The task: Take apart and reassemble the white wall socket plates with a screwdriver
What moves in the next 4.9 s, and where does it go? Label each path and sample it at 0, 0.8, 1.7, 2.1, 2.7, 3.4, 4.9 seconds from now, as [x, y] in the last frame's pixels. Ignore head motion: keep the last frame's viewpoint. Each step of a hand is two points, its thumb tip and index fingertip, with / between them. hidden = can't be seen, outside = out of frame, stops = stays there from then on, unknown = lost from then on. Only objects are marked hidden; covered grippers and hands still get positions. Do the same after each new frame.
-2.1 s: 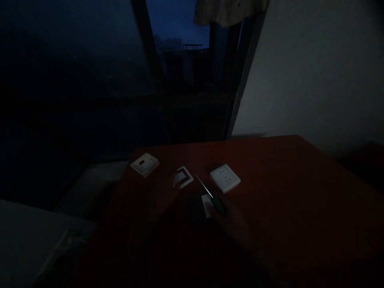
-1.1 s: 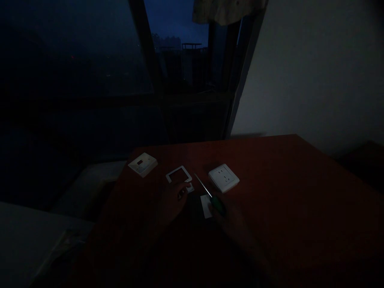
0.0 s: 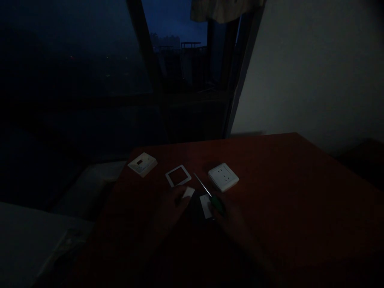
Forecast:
green-handled screwdriver: [212, 198] [211, 197] [211, 197] [211, 197] [207, 197] [209, 190] [212, 193]
white switch rocker: [188, 194] [193, 205] [198, 211] stops
left hand: [188, 197]/[189, 191] [194, 201]/[194, 194] [194, 201]/[194, 199] [195, 202]/[196, 196] [198, 207]/[198, 194] [197, 201]/[200, 195] [183, 184]/[181, 167]
right hand: [213, 205]/[210, 194] [213, 205]/[211, 194] [213, 205]/[210, 194] [213, 206]/[210, 194] [205, 209]/[208, 191] [205, 199]/[208, 193] [215, 201]/[210, 198]

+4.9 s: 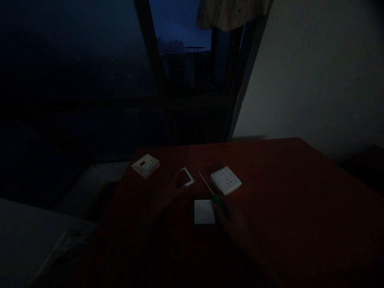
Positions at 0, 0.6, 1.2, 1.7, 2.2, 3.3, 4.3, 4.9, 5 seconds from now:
green-handled screwdriver: [215, 196] [224, 194] [220, 196] [220, 195] [220, 197] [221, 197] [220, 196] [240, 174] [236, 178]
white switch rocker: [199, 212] [199, 212] [199, 212] [199, 212] [199, 212] [188, 203] hidden [125, 192] [125, 192]
white switch frame: [182, 178] [204, 205] [205, 212] [205, 211] [206, 211] [193, 202] hidden [130, 191] [130, 191]
wall switch base: [204, 213] [204, 213] [205, 213] [205, 212] [206, 213] [193, 204] hidden [131, 191] [131, 191]
left hand: [185, 187]/[183, 169] [200, 223]/[207, 190] [201, 232]/[209, 198] [200, 231]/[207, 199] [204, 232]/[211, 198] [192, 217]/[193, 187] unknown
right hand: [217, 205]/[213, 201] [222, 202]/[220, 199] [217, 206]/[217, 203] [218, 204]/[217, 203] [218, 206]/[217, 204] [220, 207]/[217, 201] [219, 207]/[217, 202] [238, 178]/[237, 183] [233, 181]/[232, 185]

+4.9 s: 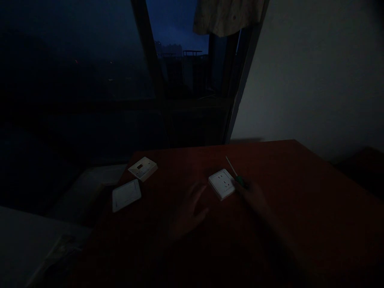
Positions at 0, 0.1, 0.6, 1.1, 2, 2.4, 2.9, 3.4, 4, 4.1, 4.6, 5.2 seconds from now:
green-handled screwdriver: [238, 177] [234, 180] [232, 203] [244, 240] [238, 242] [240, 236] [234, 238] [234, 238] [241, 221] [242, 216] [237, 216] [243, 199]
five-hole wall socket: [223, 184] [220, 185] [207, 198] [207, 197] [206, 196] [205, 196] [204, 195] [207, 199] [209, 202] stops
white socket frame: [223, 183] [220, 184] [207, 197] [207, 197] [206, 196] [205, 195] [204, 194] [208, 197] [194, 185] [184, 180] stops
left hand: [205, 208]/[206, 186] [214, 209]/[209, 182] [209, 214]/[208, 186] [210, 210]/[206, 185] [209, 208]/[206, 183] [209, 207]/[206, 183] [208, 206]/[206, 183] [211, 211]/[209, 185] [199, 193]/[194, 173] [190, 187]/[185, 170] [191, 184]/[188, 170] [217, 218]/[210, 188]
right hand: [235, 181]/[235, 186] [231, 183]/[230, 188] [234, 214]/[233, 202] [254, 260]/[246, 237] [246, 271]/[241, 248] [245, 263]/[239, 235] [242, 256]/[237, 241] [240, 261]/[236, 240] [248, 230]/[242, 223] [248, 225]/[242, 219] [243, 224]/[238, 214] [263, 212]/[257, 200]

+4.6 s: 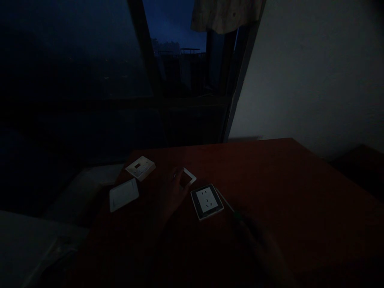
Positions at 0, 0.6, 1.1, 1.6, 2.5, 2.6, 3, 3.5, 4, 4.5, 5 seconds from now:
green-handled screwdriver: [235, 214] [241, 197] [240, 186] [238, 185] [238, 184] [238, 184] [237, 183] [227, 181] [226, 178] stops
left hand: [190, 183]/[186, 169] [216, 216]/[209, 187] [216, 216]/[210, 187] [217, 217]/[211, 187] [217, 217]/[210, 187] [217, 217]/[210, 187] [217, 217]/[210, 187] [212, 219]/[206, 185] [212, 218]/[207, 185] [212, 217]/[206, 184] [212, 218]/[203, 183]
right hand: [241, 222]/[236, 212] [261, 209]/[255, 198] [246, 181]/[247, 175] [241, 177]/[243, 174] [239, 172]/[244, 172] [239, 172]/[244, 171] [238, 173]/[244, 171] [224, 167]/[234, 166] [224, 162]/[230, 162] [224, 166]/[229, 164] [227, 170]/[225, 163]

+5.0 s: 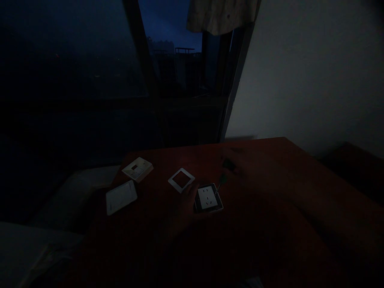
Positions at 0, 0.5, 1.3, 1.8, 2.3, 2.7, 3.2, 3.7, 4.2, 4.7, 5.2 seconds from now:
right hand: [225, 169]/[223, 163] [221, 170]/[217, 158] [222, 169]/[224, 160] [223, 170]/[223, 168] [221, 169]/[225, 166] [218, 170]/[215, 171] [221, 168]/[221, 164] [226, 166]/[224, 163] [222, 171]/[217, 161] [222, 161]/[226, 159] [221, 161]/[228, 160]

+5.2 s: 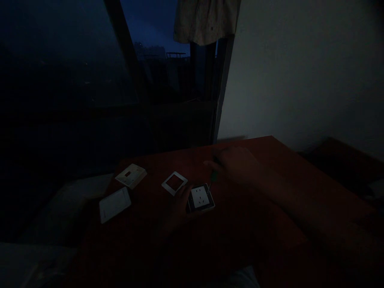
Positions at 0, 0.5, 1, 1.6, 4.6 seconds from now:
green-handled screwdriver: [214, 176] [213, 177] [212, 178] [212, 175] [235, 192]
left hand: [203, 211]/[196, 183] [201, 211]/[194, 184] [201, 211]/[194, 183] [201, 210]/[194, 185] [220, 195]/[219, 186]
right hand: [209, 163]/[217, 162] [208, 167]/[211, 160] [210, 169]/[212, 165] [215, 179]/[205, 167] [241, 186]/[235, 179]

